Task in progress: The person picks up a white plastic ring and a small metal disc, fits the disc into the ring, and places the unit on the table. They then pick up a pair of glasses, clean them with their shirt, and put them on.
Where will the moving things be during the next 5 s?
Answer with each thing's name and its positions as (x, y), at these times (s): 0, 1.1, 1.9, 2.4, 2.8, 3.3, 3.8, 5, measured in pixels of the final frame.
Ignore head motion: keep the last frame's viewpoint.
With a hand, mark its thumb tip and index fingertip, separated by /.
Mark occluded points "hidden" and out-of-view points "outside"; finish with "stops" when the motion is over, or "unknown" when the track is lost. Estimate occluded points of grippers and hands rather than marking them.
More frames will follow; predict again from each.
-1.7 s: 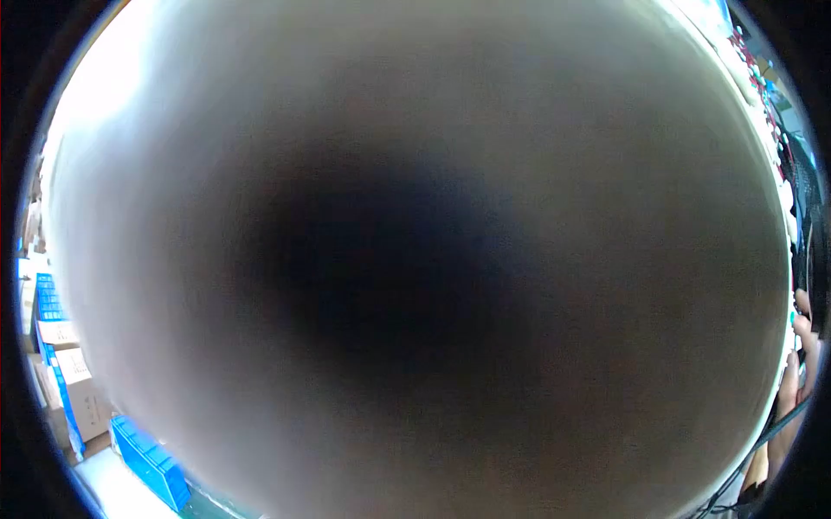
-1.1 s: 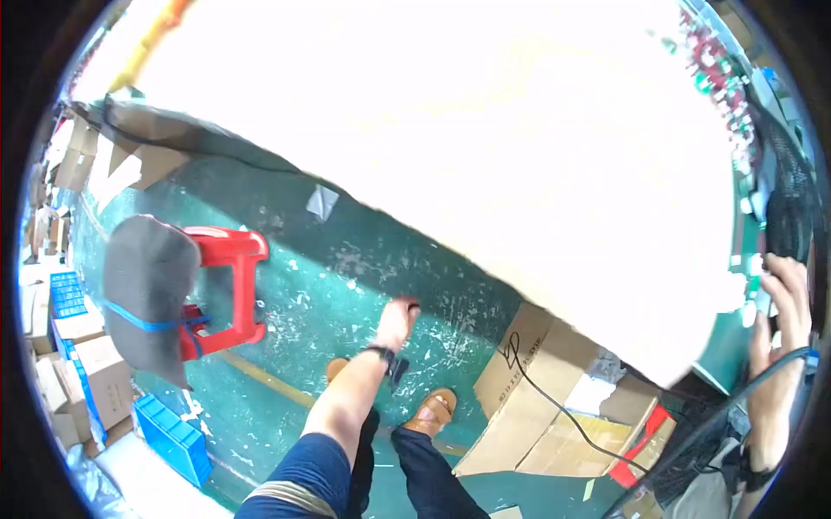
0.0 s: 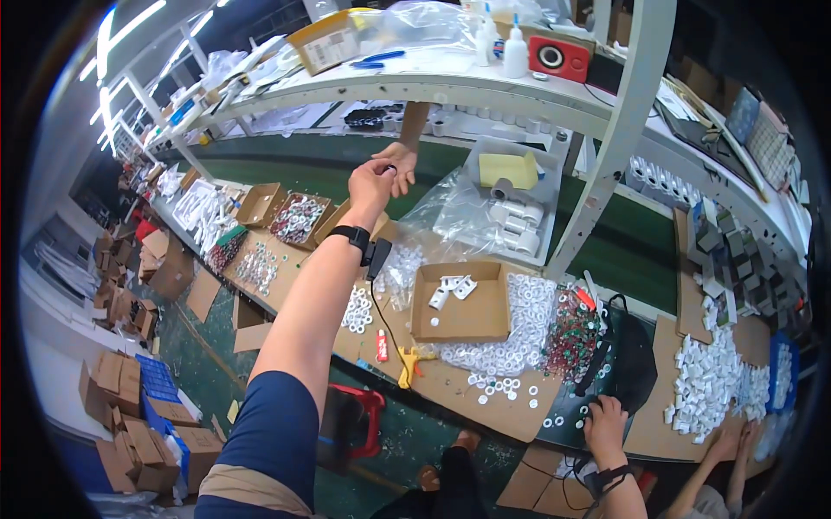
black waist bag: (628, 361) (632, 373) (634, 367) (637, 374) (588, 370) (578, 359) (563, 356) (560, 361)
left hand: (392, 169)/(387, 164) (299, 412)/(297, 404) (303, 452)/(303, 446) (312, 437)/(313, 432) (299, 387)/(301, 383) (284, 389)/(286, 385) (271, 420)/(271, 416) (314, 275)/(326, 264)
right hand: (589, 423)/(592, 408) (618, 406)/(646, 395) (638, 377)/(643, 384) (643, 392)/(648, 391) (593, 378)/(598, 378) (568, 368)/(586, 375) (579, 354)/(593, 348) (356, 368)/(360, 360)

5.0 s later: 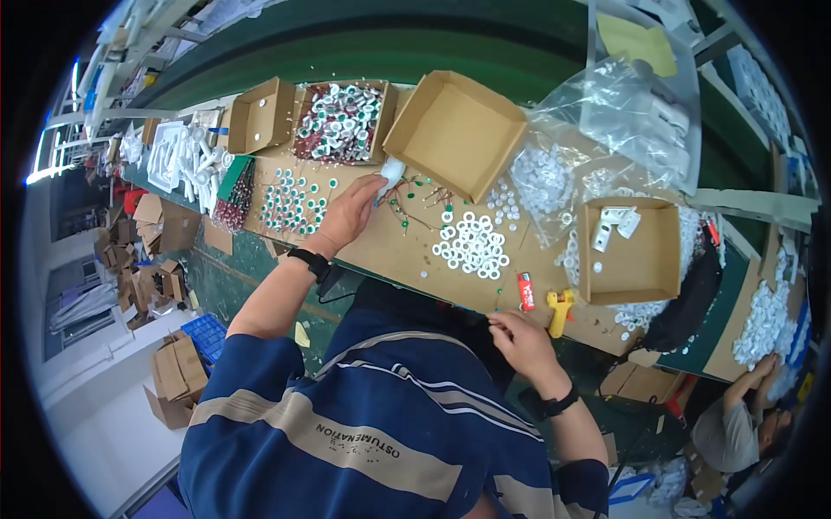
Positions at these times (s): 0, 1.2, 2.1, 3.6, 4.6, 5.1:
white glue bottle with blue tip: (391, 174) (376, 169) (424, 212) (426, 222) (427, 212) (429, 212)
left hand: (373, 201)/(387, 182) (370, 170)/(378, 158) (421, 218)/(425, 200) (424, 231)/(428, 211) (425, 224)/(426, 203) (428, 223)/(428, 202)
right hand: (491, 331)/(491, 317) (469, 288)/(470, 282) (509, 291)/(510, 283) (588, 339)/(594, 324) (527, 334)/(531, 316) (513, 389)/(514, 381)

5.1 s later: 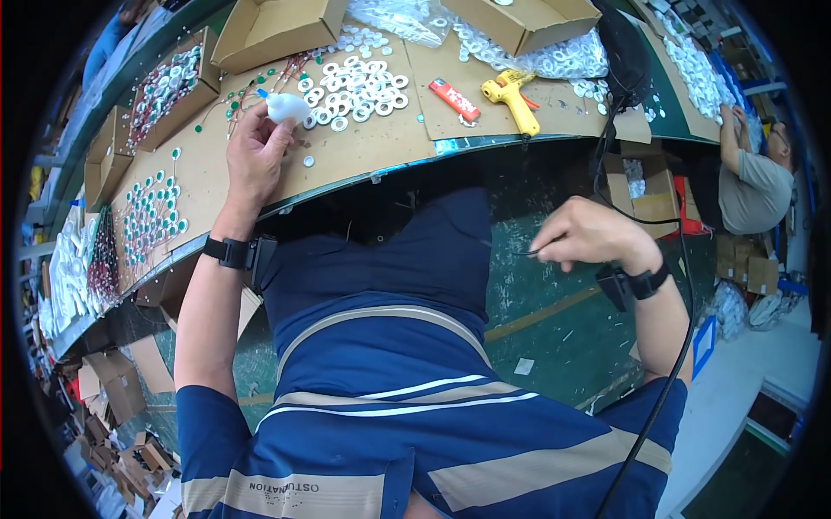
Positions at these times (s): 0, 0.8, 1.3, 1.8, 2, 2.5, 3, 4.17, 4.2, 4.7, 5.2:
white glue bottle with blue tip: (287, 108) (228, 147) (242, 138) (231, 151) (243, 153) (276, 154) (280, 155) (272, 152) (271, 152) (272, 151) (253, 134)
empty shallow cardboard box: (278, 29) (278, 29) (278, 29) (278, 29) (278, 29) (278, 29) (278, 29) outside outside outside outside
left hand: (291, 121)/(282, 102) (233, 162)/(228, 141) (246, 148)/(239, 133) (236, 157)/(229, 145) (252, 160)/(245, 146) (284, 168)/(273, 148) (287, 170)/(277, 147) (277, 164)/(267, 142) (276, 164)/(266, 142) (280, 163)/(269, 141) (260, 148)/(248, 133)
right hand: (546, 259)/(537, 254) (567, 259)/(554, 250) (491, 167)/(482, 156) (429, 127)/(418, 119) (397, 116)/(386, 108) (401, 110)/(394, 102) (392, 98)/(380, 73) outside outside (508, 3)/outside (404, 117)/(390, 109)

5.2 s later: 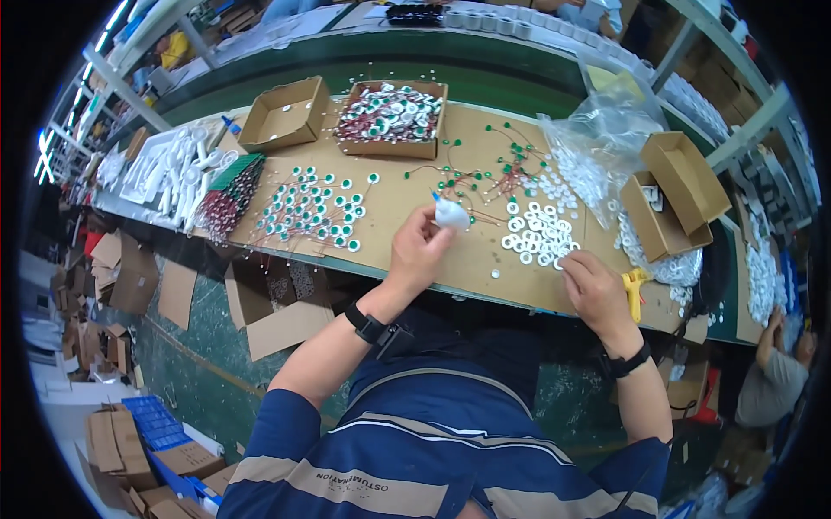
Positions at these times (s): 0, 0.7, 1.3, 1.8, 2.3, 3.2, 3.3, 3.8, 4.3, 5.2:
white glue bottle with blue tip: (451, 214) (387, 153) (396, 153) stops
large bunch of wired white-and-green discs: (312, 210) (312, 210) (312, 210) (312, 210) (318, 197) (331, 185) (320, 177) (279, 112) (348, 35) (397, 112)
left hand: (450, 229)/(443, 208) (385, 163)/(375, 149) (397, 167)/(383, 147) (374, 240)/(350, 204) (339, 223)/(325, 174) (327, 185)/(326, 174) (316, 176)/(315, 167) (267, 105)/(274, 103) (336, 17)/(343, 17) (392, 108)/(402, 90)
right hand: (566, 275)/(561, 265) (566, 282)/(565, 274) (552, 278)/(549, 270) (528, 287)/(524, 281) (518, 279)/(515, 271) (521, 278)/(517, 272) (520, 277)/(516, 272) (520, 278)/(516, 272) (518, 282)/(513, 276) (518, 286)/(512, 278)

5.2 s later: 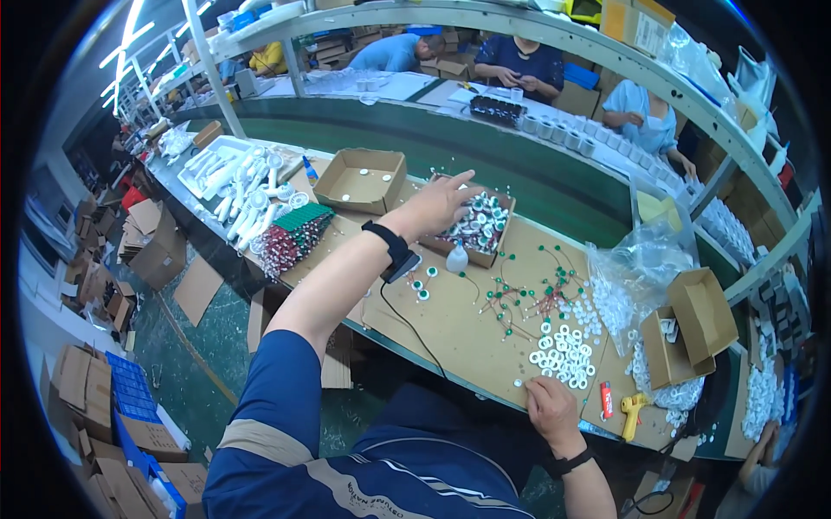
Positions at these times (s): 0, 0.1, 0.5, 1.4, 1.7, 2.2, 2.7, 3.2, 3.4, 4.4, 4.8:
small bunch of wired white-and-green discs: (422, 280) (422, 280) (422, 280) (368, 272) (360, 276) (378, 262) (386, 261) (381, 271) (386, 270) (380, 173) (480, 153)
left hand: (461, 207)/(473, 191) (454, 200)/(465, 183) (406, 263)/(404, 238) (381, 280)/(376, 255) (366, 297)/(342, 255) (401, 284)/(394, 245) (396, 282)/(400, 264) (390, 287)/(392, 268) (392, 283)/(392, 269) (382, 159)/(390, 167) (482, 149)/(482, 154)

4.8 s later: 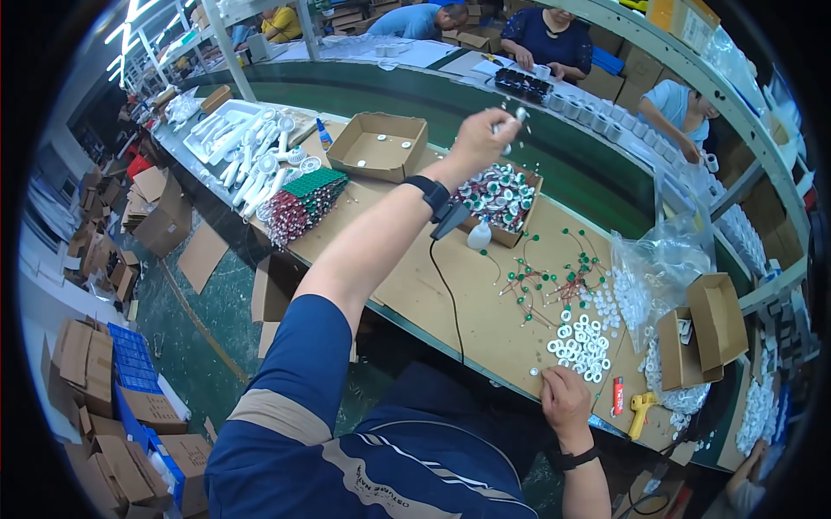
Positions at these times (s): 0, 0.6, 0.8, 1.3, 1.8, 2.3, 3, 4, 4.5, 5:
small bunch of wired white-and-green discs: (514, 128) (508, 190) (511, 192) (491, 186) (491, 186) (491, 186) (491, 186) hidden hidden hidden
single wired white-and-green disc: hidden hidden hidden (351, 247) (350, 250) (440, 136) hidden hidden hidden hidden
left hand: (516, 125)/(515, 130) (504, 203)/(512, 196) (500, 197)/(513, 189) (366, 220)/(373, 207) (353, 254)/(357, 246) (447, 141)/(447, 137) (469, 292)/(479, 284) (537, 372)/(532, 367) (494, 316)/(489, 311) (481, 313)/(481, 310)

